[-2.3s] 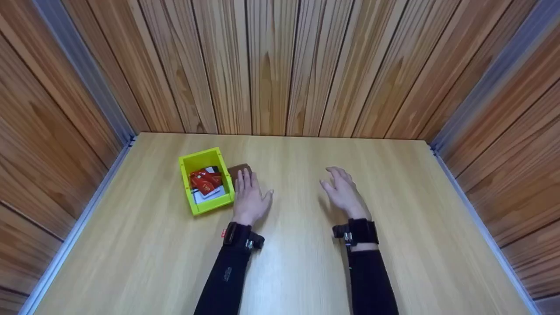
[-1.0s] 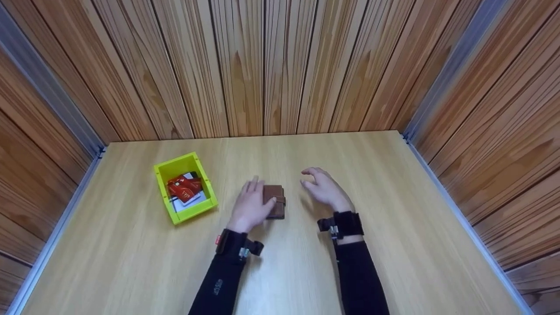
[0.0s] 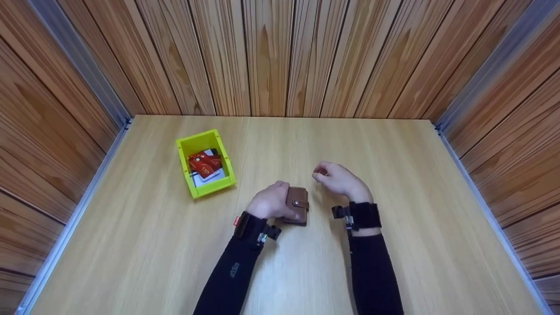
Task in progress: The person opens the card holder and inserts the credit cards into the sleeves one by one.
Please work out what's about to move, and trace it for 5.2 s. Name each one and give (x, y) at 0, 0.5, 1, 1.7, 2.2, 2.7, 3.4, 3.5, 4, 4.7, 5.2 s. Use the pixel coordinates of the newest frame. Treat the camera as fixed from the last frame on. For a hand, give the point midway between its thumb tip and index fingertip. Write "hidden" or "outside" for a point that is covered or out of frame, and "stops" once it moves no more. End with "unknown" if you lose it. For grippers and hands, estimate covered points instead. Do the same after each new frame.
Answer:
left hand: (298, 201) (288, 203) (288, 207) (297, 201) (298, 200) (289, 201) (296, 196) (296, 196) (296, 198) (283, 193) (294, 196)
right hand: (317, 176) (307, 206) (303, 206) (309, 201) (310, 204) (318, 198) (315, 206) stops

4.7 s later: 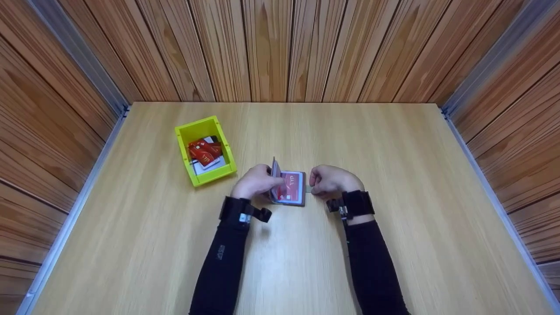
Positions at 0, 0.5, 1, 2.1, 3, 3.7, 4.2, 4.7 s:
left hand: (285, 181) (296, 183) (278, 176) (267, 187) (217, 143) (221, 154) (208, 141) (215, 129)
right hand: (317, 191) (318, 192) (327, 187) (326, 186) (323, 165) (325, 165) (325, 166) (320, 164)

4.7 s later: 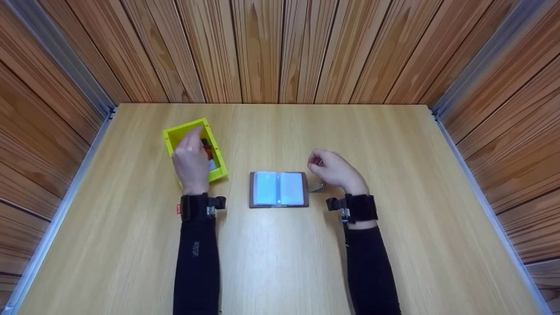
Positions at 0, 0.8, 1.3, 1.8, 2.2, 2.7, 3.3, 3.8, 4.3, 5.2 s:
red VIP card: hidden (291, 140) (297, 155) (290, 173) (284, 179) (275, 188) (271, 189) stops
left hand: (205, 132) (305, 164) (266, 171) (262, 181) (262, 182) (260, 182) (260, 181) (260, 181) (261, 181) (202, 145)
right hand: (312, 167) (303, 144) (310, 153) (301, 172) (293, 177) (287, 183) (287, 186) (283, 186) (281, 185) (303, 161)

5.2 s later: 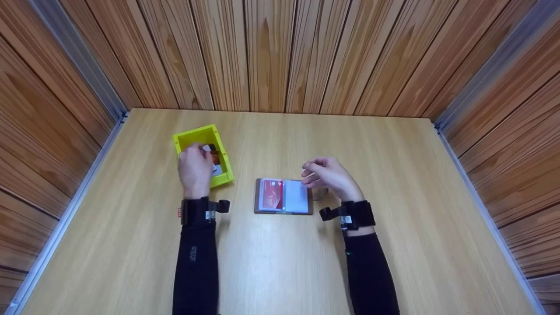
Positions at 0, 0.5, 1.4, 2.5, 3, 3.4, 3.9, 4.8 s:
red VIP card: (213, 157) (207, 154) (199, 149) (285, 135) (312, 143) (295, 153) (278, 160) (271, 187)
left hand: (211, 150) (215, 153) (213, 155) (288, 150) (304, 152) (291, 152) (285, 160) (275, 186)
right hand: (308, 168) (313, 166) (310, 166) (302, 150) (317, 142) (304, 152) (299, 161) (302, 190)

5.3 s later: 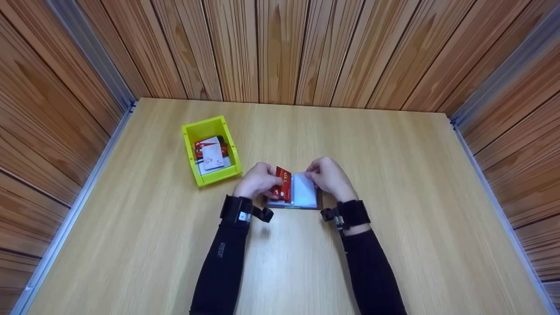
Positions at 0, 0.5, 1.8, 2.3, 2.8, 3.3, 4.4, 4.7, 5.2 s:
red VIP card: (283, 185) (284, 185) (288, 187) (290, 187) (292, 186) (294, 187) (294, 189) (297, 189) (300, 190)
left hand: (284, 182) (285, 183) (289, 186) (291, 184) (290, 183) (290, 182) (291, 184) (294, 185) (296, 186)
right hand: (310, 175) (312, 178) (317, 185) stops

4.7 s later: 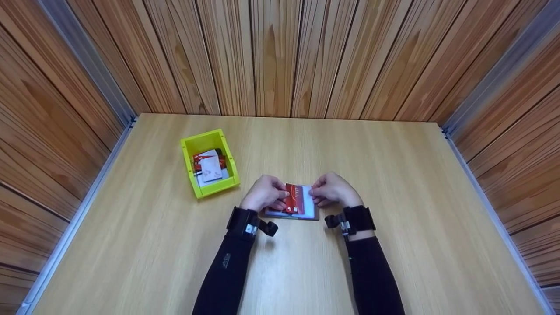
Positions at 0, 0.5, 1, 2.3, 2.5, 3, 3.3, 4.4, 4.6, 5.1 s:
left hand: (291, 195) (293, 196) (297, 198) (291, 196) (291, 196) (286, 191) (279, 183) (222, 161) (222, 164) (216, 167)
right hand: (315, 194) (314, 193) (314, 193) (312, 194) (313, 194) (318, 190) (319, 186) stops

